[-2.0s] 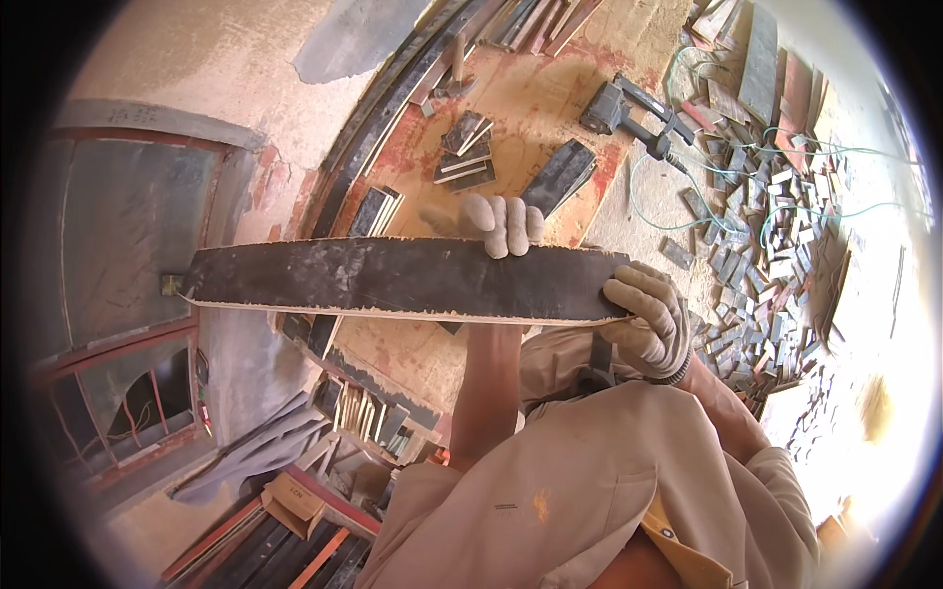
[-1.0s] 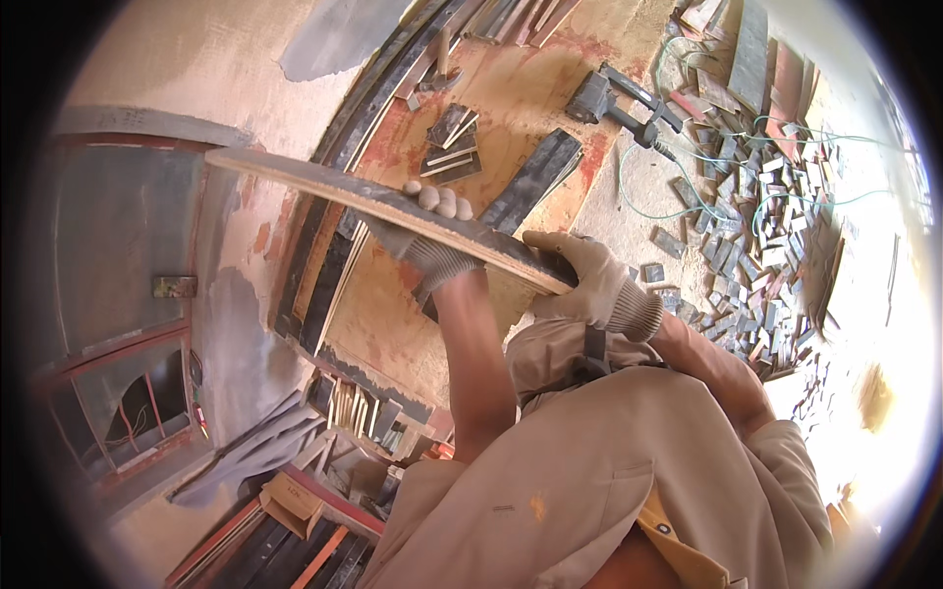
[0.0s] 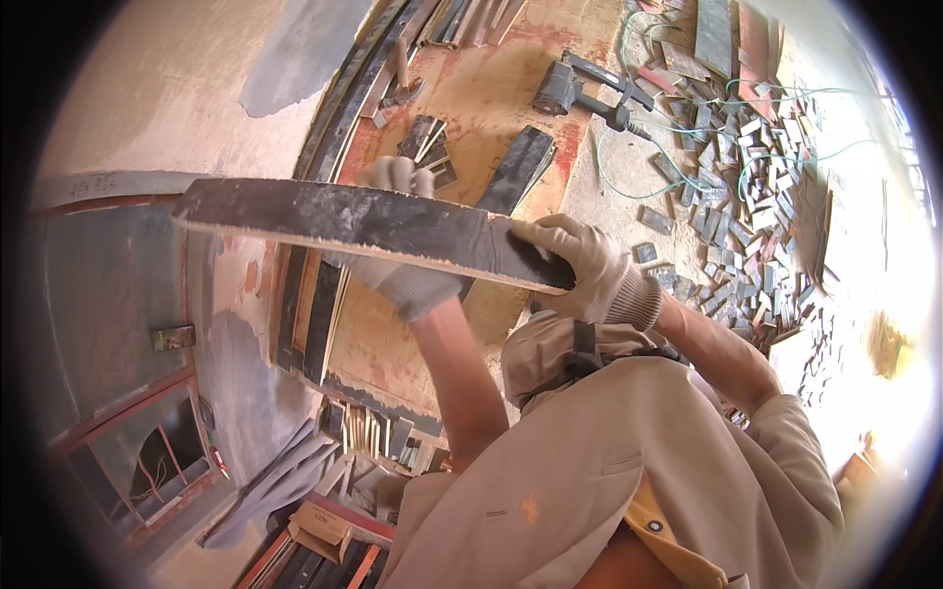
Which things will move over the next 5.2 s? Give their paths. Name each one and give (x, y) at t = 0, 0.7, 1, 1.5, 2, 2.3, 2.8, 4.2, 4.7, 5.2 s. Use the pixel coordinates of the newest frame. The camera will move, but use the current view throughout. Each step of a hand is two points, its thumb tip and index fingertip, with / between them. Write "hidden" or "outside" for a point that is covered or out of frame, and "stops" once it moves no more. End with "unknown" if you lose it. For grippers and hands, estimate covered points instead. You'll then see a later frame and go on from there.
long curved black plywood plank: (386, 228) (424, 224) (424, 221) (494, 222) (540, 232) (538, 353) (510, 406) (506, 404) (502, 403) (492, 403)
small black plywood block: (530, 255) (562, 256) (552, 224) (582, 173) (525, 169) (502, 315) (443, 394) (449, 379) (444, 388) (443, 393)
claw hammer with wooden handle: (401, 77) (401, 77) (401, 77) (401, 77) (401, 77) (401, 77) (414, 79) (436, 472) (450, 459) (446, 454)
left hand: (307, 234)/(359, 174) (362, 221)/(356, 223) (366, 233)/(360, 233) (495, 243)/(463, 221) (548, 214)/(534, 220) (531, 334)/(523, 349) (472, 396)/(474, 412) (500, 396)/(489, 397) (493, 394)/(486, 397) (488, 396)/(483, 397)
right hand: (548, 293)/(520, 227) (581, 184)/(557, 217) (590, 218)/(567, 201) (610, 187)/(584, 158) (539, 84)/(526, 79) (457, 70)/(443, 69) (430, 58)/(427, 56) (459, 409)/(456, 397) (457, 406)/(452, 393) (448, 403)/(443, 393)

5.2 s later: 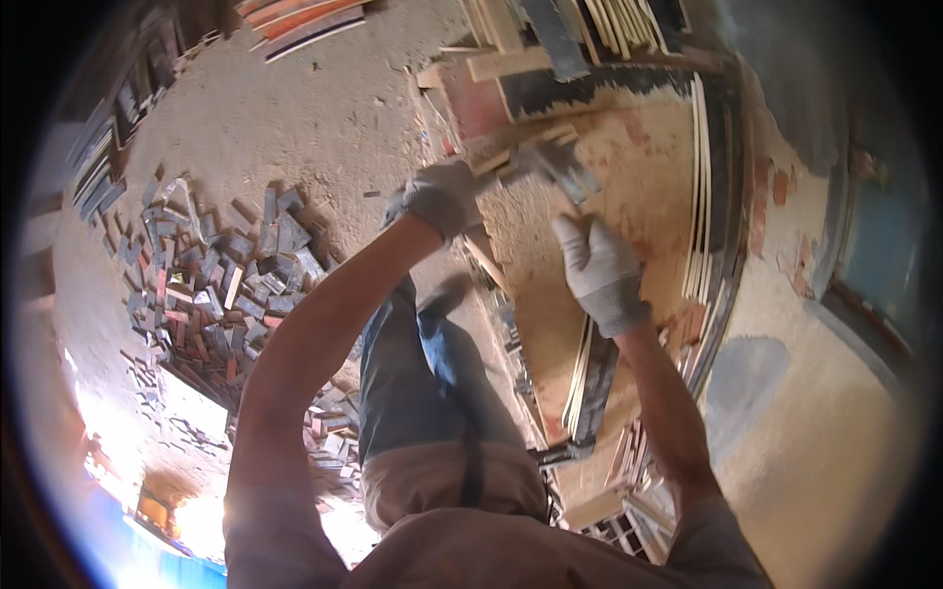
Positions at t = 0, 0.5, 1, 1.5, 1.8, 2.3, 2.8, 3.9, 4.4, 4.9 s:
long curved black plywood plank: (449, 184) (449, 187) (451, 180) (453, 178) (451, 165) (440, 169) (410, 175) (412, 161) (414, 156) (419, 163)
small black plywood block: (536, 155) (530, 155) (532, 148) (534, 146) (530, 138) (529, 134) (538, 142) (538, 193) (543, 201) (550, 187)
claw hammer with wooden handle: (567, 188) (600, 163) (653, 156) (702, 181) (571, 171) (572, 181) (532, 148) (544, 191) (567, 194) (581, 177)
left hand: (469, 199)/(467, 179) (480, 189)/(464, 178) (465, 206)/(463, 183) (467, 196)/(465, 179) (493, 156)/(455, 152) (485, 159)/(453, 161) (445, 149)/(433, 136) (478, 107)/(449, 96) stops
right hand: (566, 218)/(578, 222) (591, 221)/(598, 214) (618, 226)/(622, 239) (578, 218)/(586, 204) (572, 203)/(582, 198) (581, 213)/(588, 215) (531, 181)/(556, 185) (540, 242)/(553, 252) (585, 225)/(598, 224) (586, 225)/(598, 234)

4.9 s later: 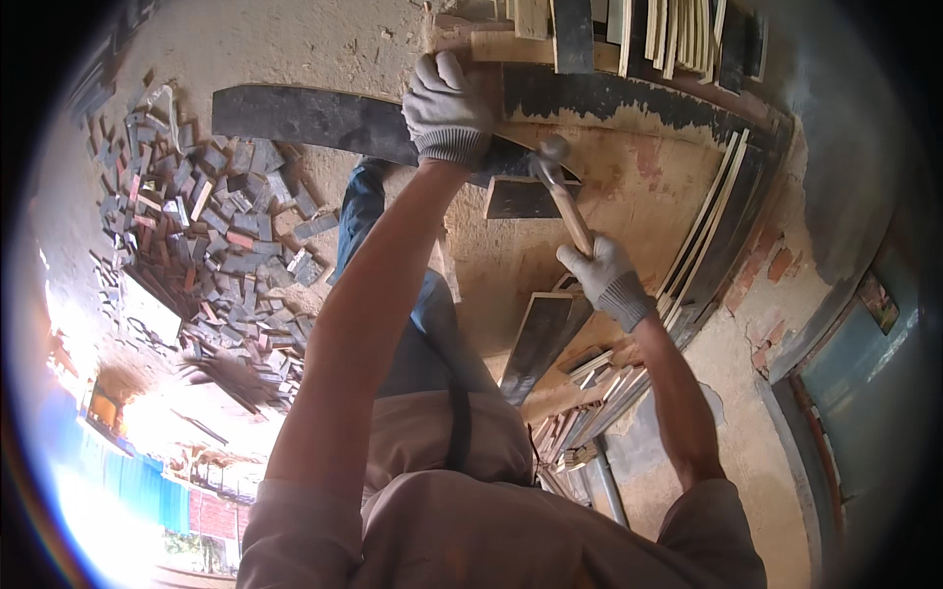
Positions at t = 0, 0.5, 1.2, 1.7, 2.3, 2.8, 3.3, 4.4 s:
long curved black plywood plank: (395, 130) (412, 139) (423, 132) (441, 145) (496, 134) stops
small black plywood block: (528, 199) (666, 279) (673, 296) (652, 274) (605, 288) (519, 234) stops
claw hammer with wooden handle: (566, 199) (678, 318) (598, 278) (604, 287) (604, 287) (594, 261) (588, 280) (490, 249)
left hand: (479, 78)/(447, 59) (471, 71)/(439, 52) (491, 69)/(445, 39) (506, 194)/(530, 129) (578, 255)/(592, 224) (479, 236)/(451, 183) (482, 229)/(466, 187) (468, 230)/(458, 196)
right hand: (554, 250)/(565, 259) (659, 340)/(664, 335) (575, 308)/(581, 315) (629, 291)/(654, 293) (617, 289)/(622, 270) (586, 284)/(599, 278) (563, 298)/(552, 295) (483, 264)/(499, 263)

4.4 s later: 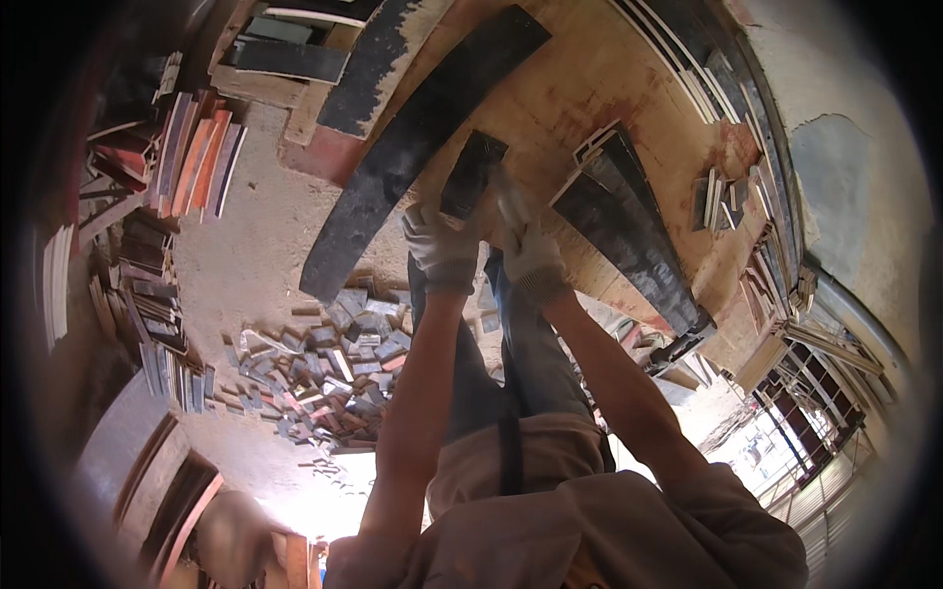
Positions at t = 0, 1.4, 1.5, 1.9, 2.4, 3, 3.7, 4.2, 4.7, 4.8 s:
long curved black plywood plank: (408, 140) (408, 140) (408, 140) (408, 140) (408, 140) (409, 148) (375, 138) (496, 73) (586, 98) (586, 98)
small black plywood block: (473, 174) (494, 143) (492, 145) (488, 144) (475, 138) (730, 153) stops
claw hammer with wooden handle: (508, 203) (519, 211) (528, 203) (540, 149) (537, 225) (556, 294) (508, 211) stops
stack of long black plywood planks: (631, 233) (631, 233) (631, 233) (631, 233) (631, 233) (631, 233) (629, 260) (579, 248) (644, 291) (654, 276)
left hand: (473, 211)/(436, 200) (484, 195)/(455, 169) (483, 195)/(455, 167) (506, 183)/(461, 157) (488, 184)/(454, 155) (484, 187)/(426, 124) (362, 268)/(318, 221) (455, 153)/(431, 90) (538, 147)/(524, 120) (548, 130)/(527, 104)
right hand: (507, 221)/(527, 205) (514, 240)/(534, 227) (518, 236)/(535, 227) (511, 180)/(535, 186) (519, 238)/(527, 234) (546, 309)/(558, 301) (525, 233)/(543, 212) (626, 327)/(654, 334) (654, 334)/(659, 328) (663, 325)/(667, 321)

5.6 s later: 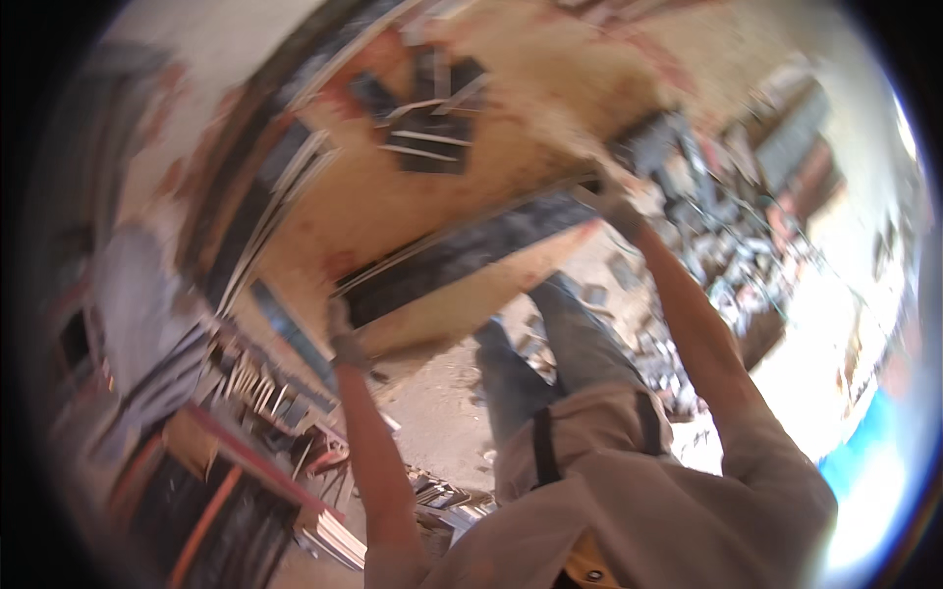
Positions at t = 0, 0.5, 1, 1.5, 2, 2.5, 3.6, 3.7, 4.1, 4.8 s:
long curved black plywood plank: (302, 350) (302, 350) (309, 366) (306, 396) (474, 375) (480, 245) (592, 298) (592, 298) (592, 298) hidden
stack of long black plywood planks: (469, 253) (463, 238) (479, 214) (479, 214) (479, 214) (479, 214) (479, 214) (479, 214) (479, 214) hidden
left hand: (334, 301)/(337, 296) (339, 309)/(326, 316) (340, 345)/(305, 348) (333, 386)/(325, 354) (422, 379)/(426, 308) (418, 257)/(417, 196) (594, 324)/(579, 316) (619, 345)/(600, 336) (619, 316)/(604, 309) (737, 355)/(736, 352)
right hand: (573, 186)/(577, 170) (594, 160)/(603, 141) (621, 290)/(631, 276) (605, 370)/(608, 364) (623, 367)/(625, 361) (580, 438)/(577, 435) (577, 467)/(566, 466) (591, 467)/(577, 467) (562, 461)/(558, 457) (663, 467)/(661, 463)

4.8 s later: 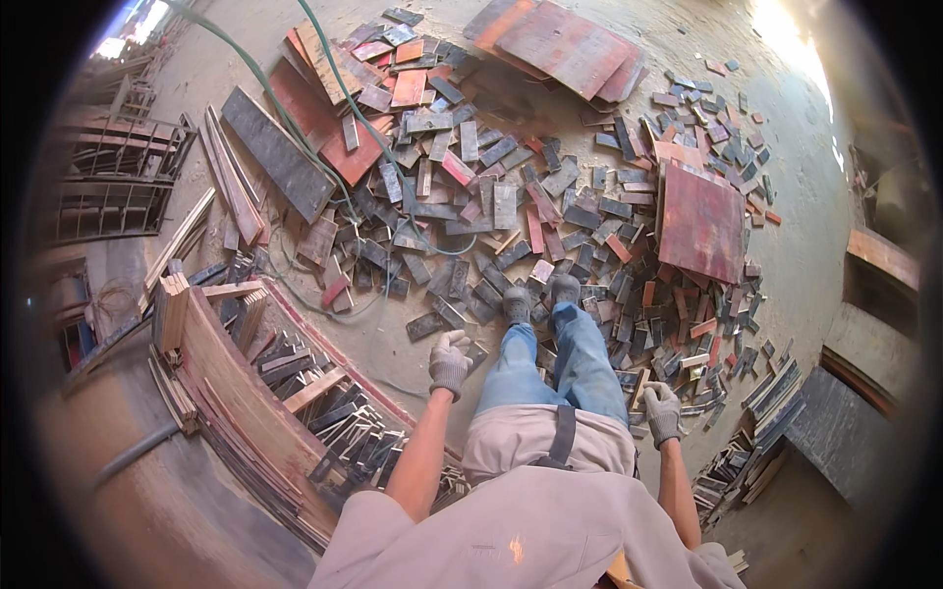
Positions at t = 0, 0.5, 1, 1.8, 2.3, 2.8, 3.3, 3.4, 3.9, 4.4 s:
rectangular black plywood offcut: hidden hidden hidden (408, 210) (408, 210) (408, 210) (408, 210) (408, 210) (407, 205) (418, 259)
left hand: (456, 351)/(462, 333) (479, 305)/(478, 301) (495, 240)/(492, 241) (479, 226)/(479, 230) (497, 251)/(497, 254) (478, 285)/(477, 278) (426, 273)/(423, 268) (415, 274)/(413, 269) (400, 271)/(398, 268) (358, 309)/(369, 303)
right hand: (647, 389)/(644, 387) (621, 266)/(621, 272) (512, 185)/(517, 192) (503, 204)/(501, 206) (485, 233)/(485, 236) (481, 259)/(479, 259) (396, 212)/(389, 204) (391, 206)/(383, 196) (384, 204)/(393, 195) (379, 248)/(384, 247)

